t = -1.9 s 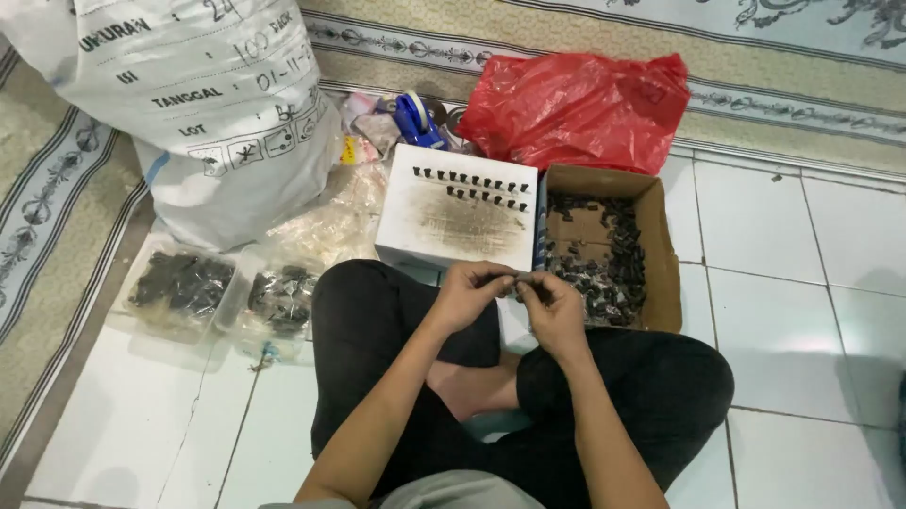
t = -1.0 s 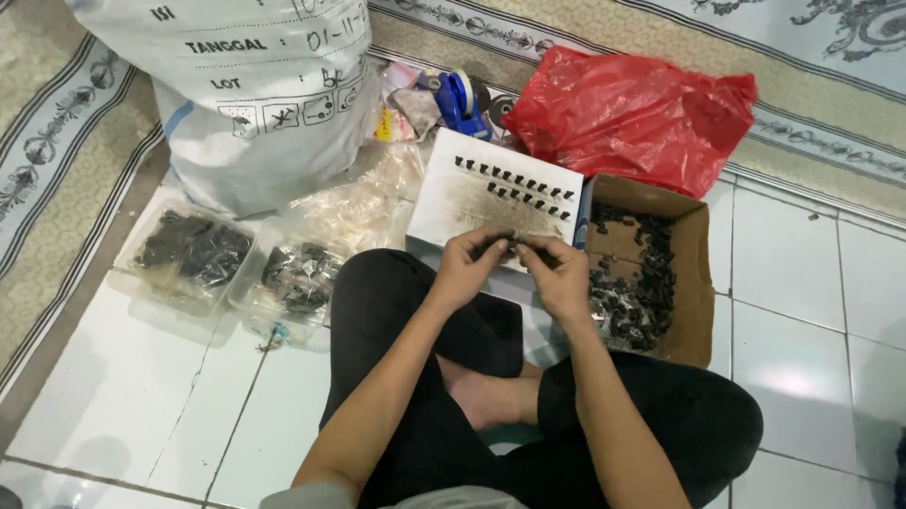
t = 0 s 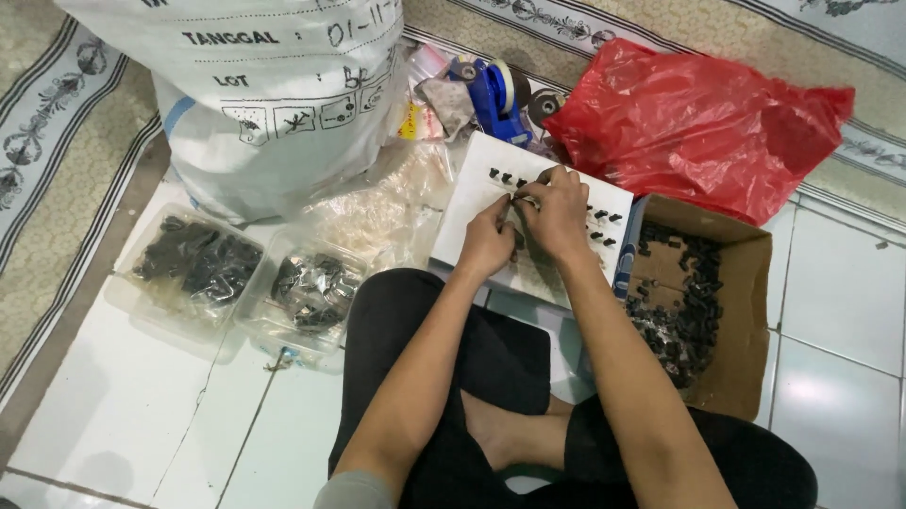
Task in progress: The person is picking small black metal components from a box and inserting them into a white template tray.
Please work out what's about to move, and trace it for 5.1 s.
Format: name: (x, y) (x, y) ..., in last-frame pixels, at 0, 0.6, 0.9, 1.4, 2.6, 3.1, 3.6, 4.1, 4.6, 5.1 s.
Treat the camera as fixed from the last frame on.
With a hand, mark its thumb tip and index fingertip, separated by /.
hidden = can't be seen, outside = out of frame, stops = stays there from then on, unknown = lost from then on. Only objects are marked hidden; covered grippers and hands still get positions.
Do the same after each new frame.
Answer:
small black metal component: hidden hidden hidden hidden hidden hidden hidden (704, 284) (714, 321) (722, 326)
left hand: (516, 228)/(513, 197) (521, 224)/(517, 194) (514, 228)/(502, 195) (651, 285)/(662, 265) (646, 286)/(641, 287) (679, 293)/(674, 287) (675, 295)/(669, 280) (695, 291)/(691, 278) (713, 332)/(712, 317) (721, 334)/(721, 315)
right hand: (522, 204)/(521, 199) (525, 207)/(525, 193) (548, 218)/(552, 199) (697, 283)/(700, 269) (689, 302)/(685, 300) (692, 269)/(688, 255) (673, 270)/(671, 266) (713, 287)/(707, 284) (717, 322)/(708, 323) (731, 331)/(717, 331)

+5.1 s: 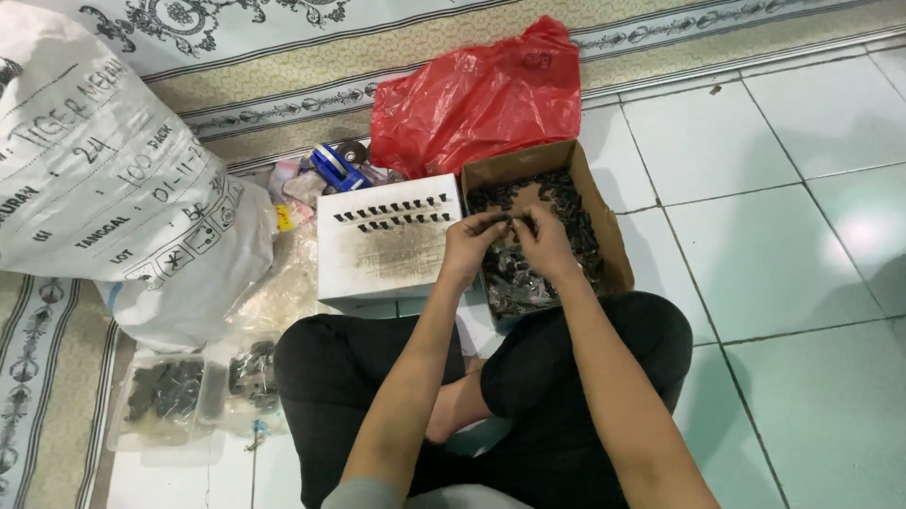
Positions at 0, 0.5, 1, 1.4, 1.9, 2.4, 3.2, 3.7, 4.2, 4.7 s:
small black metal component: (510, 218) (510, 234) (507, 231) (507, 228) (490, 235) (381, 217) (349, 226) (349, 227) (363, 226) (363, 226)
left hand: (508, 224)/(504, 211) (509, 237)/(507, 224) (507, 233)/(504, 220) (510, 232)/(506, 222) (486, 242)/(487, 228) (343, 249)/(342, 234) (350, 246)/(341, 230) (351, 247)/(344, 231) (373, 236)/(370, 220) (504, 240)/(505, 248)
right hand: (516, 217)/(516, 223) (509, 238)/(511, 238) (508, 234)/(513, 238) (507, 228)/(514, 227) (491, 236)/(497, 232) (382, 218)/(378, 211) (357, 229)/(354, 226) (355, 230)/(350, 222) (442, 198)/(445, 189) (560, 250)/(563, 246)

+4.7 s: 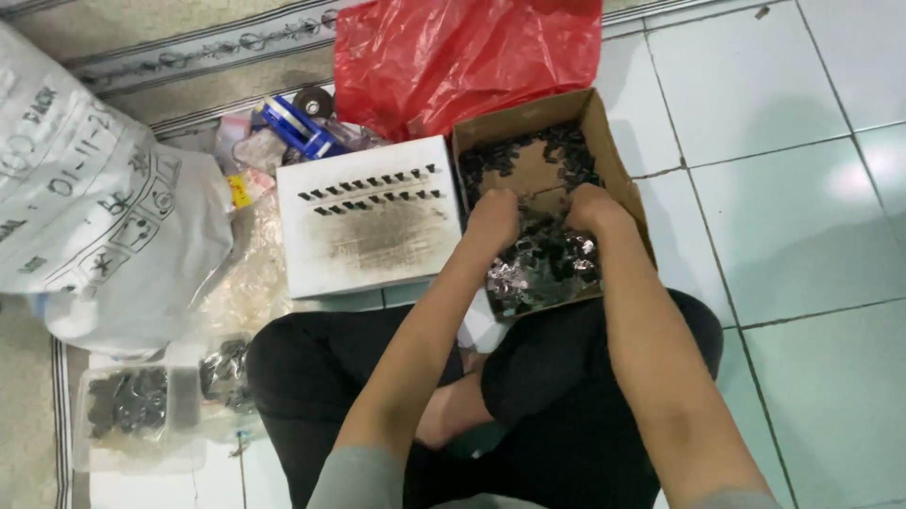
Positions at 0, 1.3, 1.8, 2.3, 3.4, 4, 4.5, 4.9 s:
small black metal component: hidden hidden (546, 204) (552, 193) (467, 264) (433, 282) (424, 288) (406, 267)
left hand: (509, 213)/(510, 222) (535, 201)/(536, 204) (545, 204)/(544, 203) (545, 192)/(541, 195) (461, 267)/(461, 257) (428, 286)/(427, 276) (424, 291)/(424, 281) (402, 268)/(401, 259)
right hand: (573, 222)/(575, 215) (565, 214)/(564, 212) (548, 213)/(558, 211) (548, 189)/(553, 199) (470, 259)/(469, 261) (439, 280)/(439, 285) (421, 289)/(428, 291) (404, 266)/(410, 263)

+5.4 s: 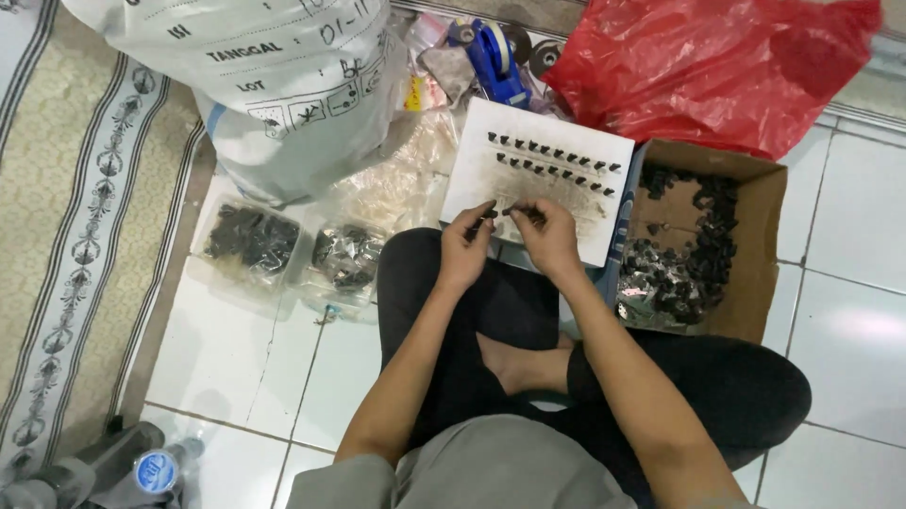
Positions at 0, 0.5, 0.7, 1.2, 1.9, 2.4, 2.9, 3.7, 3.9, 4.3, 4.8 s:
small black metal component: (507, 212) (484, 150) (483, 150) (481, 152) hidden hidden hidden hidden hidden hidden hidden
left hand: (489, 218)/(494, 201) (476, 183)/(471, 152) (478, 182)/(472, 154) (479, 183)/(473, 159) (575, 215)/(582, 197) (646, 256)/(641, 267) (634, 227)/(630, 233) (663, 216)/(657, 209) (664, 200)/(662, 194) (666, 200)/(657, 195) (669, 241)/(676, 232)
right hand: (513, 213)/(515, 206) (488, 155)/(489, 149) (486, 154)/(488, 150) (485, 159)/(487, 152) (624, 195)/(629, 183) (668, 272)/(672, 269) (660, 248)/(664, 246) (682, 200)/(685, 186) (675, 200)/(674, 190) (679, 195)/(675, 193) (726, 246)/(704, 251)

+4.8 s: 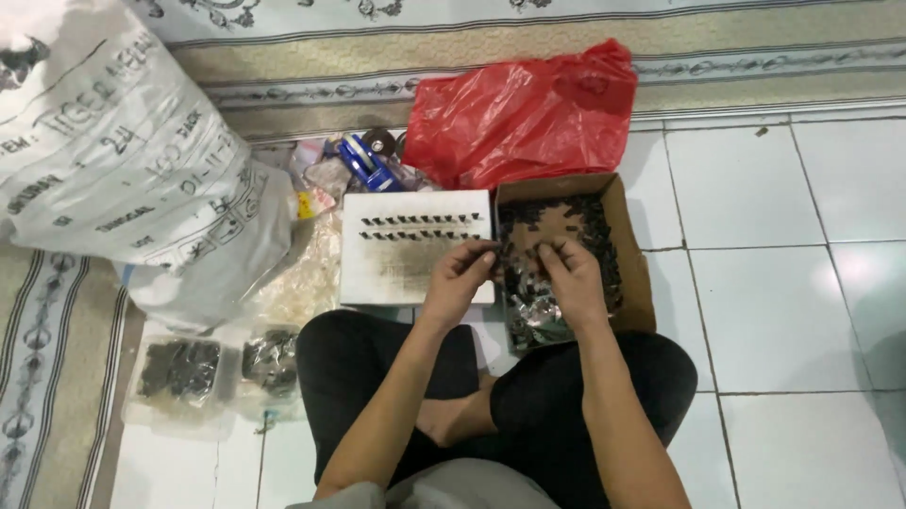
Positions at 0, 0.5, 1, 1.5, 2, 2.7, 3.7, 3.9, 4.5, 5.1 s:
small black metal component: (539, 246) (436, 330) (425, 345) (437, 338) (455, 306) (473, 250) stops
left hand: (493, 254)/(499, 245) (430, 342)/(429, 324) (422, 357)/(420, 341) (434, 349)/(435, 335) (453, 311)/(455, 299) (466, 271)/(464, 249) (474, 277)/(475, 257) (524, 282)/(529, 270) (527, 226)/(526, 230) (522, 252)/(526, 255)
right hand: (546, 244)/(534, 253) (448, 327)/(445, 327) (435, 344)/(434, 346) (448, 338)/(443, 340) (456, 312)/(460, 302) (477, 254)/(475, 249) (508, 247)/(504, 233) (544, 259)/(551, 256) (556, 231)/(558, 227) (524, 222)/(520, 217)

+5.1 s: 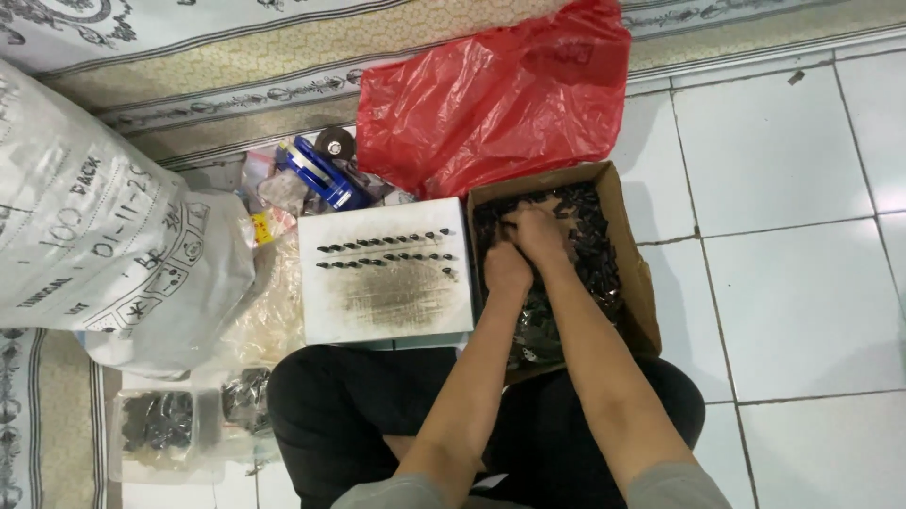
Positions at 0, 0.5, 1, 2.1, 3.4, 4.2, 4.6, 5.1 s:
small black metal component: hidden hidden (526, 273) (400, 434) (420, 425) (436, 277) stops
left hand: (508, 260)/(514, 263) (513, 260)/(517, 271) (477, 302)/(480, 288) (386, 456)/(390, 445) (409, 449)/(409, 436) (420, 317)/(411, 287) (428, 309)/(422, 281) (426, 308)/(420, 282)
right hand: (507, 227)/(503, 221) (522, 220)/(522, 217) (519, 268)/(520, 271) (415, 427)/(412, 424) (428, 415)/(427, 414) (442, 280)/(441, 276) stops

